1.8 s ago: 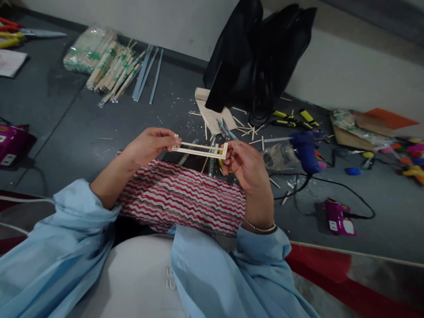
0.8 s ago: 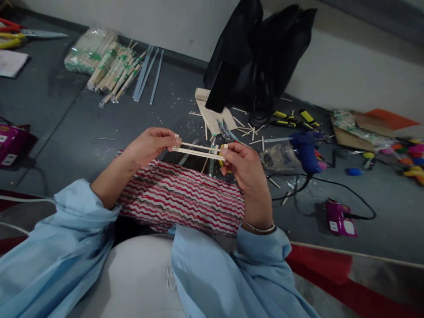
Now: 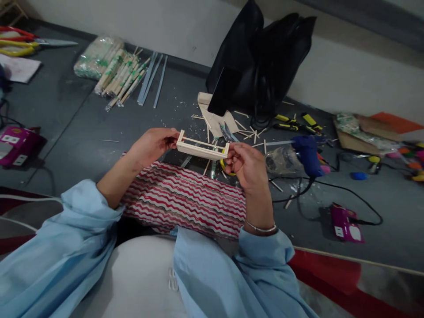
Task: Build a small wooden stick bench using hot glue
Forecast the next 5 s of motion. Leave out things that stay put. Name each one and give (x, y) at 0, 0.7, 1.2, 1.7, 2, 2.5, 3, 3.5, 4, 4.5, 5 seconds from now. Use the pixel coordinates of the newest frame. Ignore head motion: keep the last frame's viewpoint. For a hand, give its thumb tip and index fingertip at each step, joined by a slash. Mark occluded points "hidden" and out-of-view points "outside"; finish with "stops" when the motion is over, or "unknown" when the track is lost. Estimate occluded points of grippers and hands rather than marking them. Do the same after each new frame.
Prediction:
small wooden stick bench: (202, 148) (202, 145) (203, 145) (203, 145) (203, 146) (202, 147) (201, 140) (213, 132) (211, 138) (203, 118) (221, 133)
left hand: (177, 131)/(180, 137) (184, 136)/(183, 133) (183, 135)/(182, 134) (184, 132)/(185, 135) (184, 133)/(184, 135) (182, 135)/(182, 133) (183, 135)/(183, 132) (182, 135)/(183, 122) (186, 142)/(190, 137) (185, 136)/(187, 131) (197, 149)/(202, 143)
right hand: (231, 144)/(228, 147) (227, 141)/(228, 147) (232, 139)/(236, 151) (225, 144)/(223, 143) (221, 147)/(217, 146) (217, 148)/(219, 160) (212, 146)/(215, 151) (230, 142)/(238, 134) (230, 145)/(239, 135) (237, 138)/(232, 141) (197, 155)/(197, 159)

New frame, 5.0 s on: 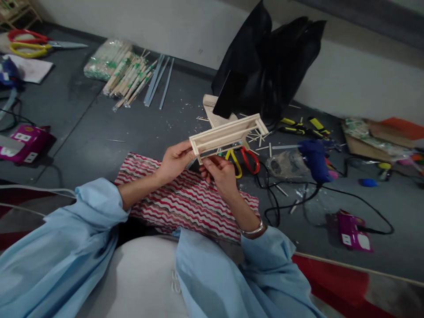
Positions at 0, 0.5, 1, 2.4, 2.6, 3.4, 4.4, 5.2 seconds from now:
small wooden stick bench: (227, 136) (230, 142) (229, 142) (199, 127) (195, 118) (201, 110) (215, 120) (216, 121)
blue hot glue gun: (315, 159) (315, 159) (315, 159) (315, 159) (315, 159) (289, 147) (216, 158) (216, 158)
left hand: (203, 152)/(207, 145) (206, 155)/(209, 151) (206, 155)/(207, 151) (181, 131)/(182, 132) (180, 127)/(179, 126) (183, 129)/(184, 125) (193, 138)/(195, 130) (194, 138)/(197, 131)
right hand: (202, 158)/(201, 162) (201, 157)/(203, 163) (200, 157)/(203, 163) (244, 152)/(243, 144) (303, 158)/(351, 141) (270, 152)/(267, 148) (209, 165)/(208, 167) (208, 165)/(207, 165)

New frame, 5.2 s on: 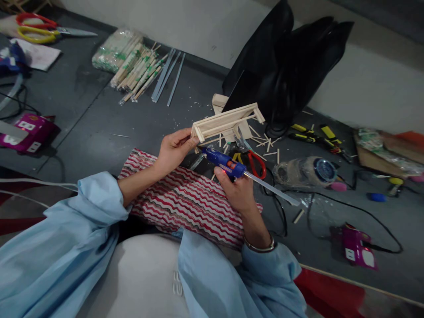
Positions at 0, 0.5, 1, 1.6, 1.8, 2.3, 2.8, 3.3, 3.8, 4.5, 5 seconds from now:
small wooden stick bench: (227, 123) (228, 123) (228, 124) (227, 124) (227, 124) (227, 123) (219, 118) (208, 113) (212, 116) stops
left hand: (203, 139)/(205, 132) (203, 139)/(205, 132) (203, 139)/(206, 132) (203, 139)/(205, 132) (203, 139)/(205, 132) (204, 139)/(205, 132) (201, 134)/(200, 129) (195, 127)/(194, 130) (193, 133)/(198, 133) stops

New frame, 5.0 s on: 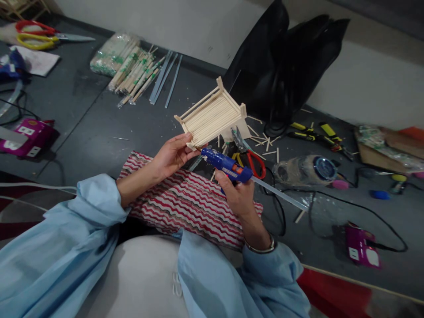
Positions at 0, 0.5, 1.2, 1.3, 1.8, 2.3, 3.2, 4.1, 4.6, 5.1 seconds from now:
small wooden stick bench: (211, 117) (206, 113) (218, 115) (221, 117) (226, 124) (227, 124) (226, 124) (205, 116) (205, 127) (206, 128)
blue hot glue gun: (227, 166) (235, 165) (253, 158) (253, 158) (254, 156) (254, 156) (252, 156) (253, 157) (258, 160) (258, 159)
left hand: (192, 134)/(196, 134) (190, 129)/(191, 131) (190, 134)/(190, 134) (192, 136)/(191, 137) (192, 141)/(195, 139) (192, 141)/(194, 139) (191, 141)/(194, 138) (188, 128)/(186, 130) (185, 134)/(190, 134) (186, 135)/(191, 135)
right hand: (215, 172)/(215, 174) (221, 168)/(221, 174) (237, 160)/(240, 162) (239, 160)/(239, 162) (239, 159)/(238, 162) (239, 158)/(239, 162) (238, 159)/(239, 162) (238, 160)/(238, 164) (242, 163)/(242, 166) (243, 161)/(242, 166)

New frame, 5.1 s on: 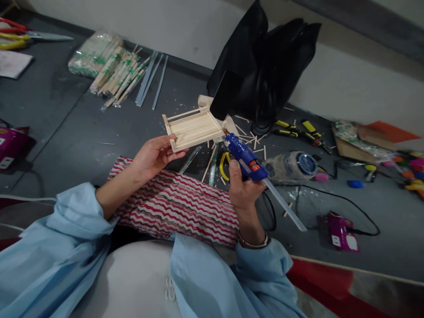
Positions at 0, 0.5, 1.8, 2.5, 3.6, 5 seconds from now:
small wooden stick bench: (193, 129) (194, 129) (193, 130) (183, 115) (208, 125) (198, 118)
left hand: (174, 137)/(179, 136) (174, 137)/(179, 136) (174, 137)/(179, 136) (173, 127)/(171, 131) (179, 144)/(180, 143) (177, 137)/(175, 142)

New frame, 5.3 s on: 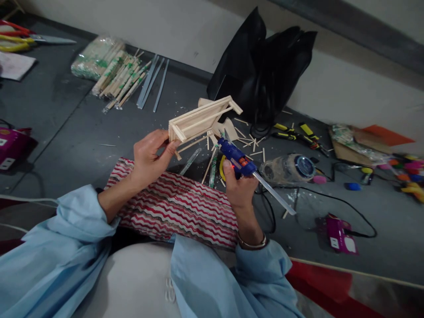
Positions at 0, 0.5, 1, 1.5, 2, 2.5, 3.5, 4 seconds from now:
small wooden stick bench: (201, 121) (205, 123) (201, 121) (204, 122) (204, 122) (207, 125) (193, 124) (194, 127)
blue hot glue gun: (237, 158) (238, 158) (236, 158) (236, 158) (237, 158) (238, 158) (251, 160) (269, 170)
left hand: (179, 141)/(176, 144) (180, 143)/(178, 145) (179, 141)/(176, 143) (179, 143)/(178, 144) (179, 142)/(178, 143) (179, 143)/(180, 145) (176, 134)/(175, 133) (176, 138)/(179, 137)
right hand: (224, 161)/(224, 163) (224, 161)/(224, 164) (223, 161)/(224, 164) (223, 161)/(224, 164) (224, 161)/(225, 164) (225, 161)/(225, 163) (238, 162)/(232, 168) (261, 174)/(243, 172)

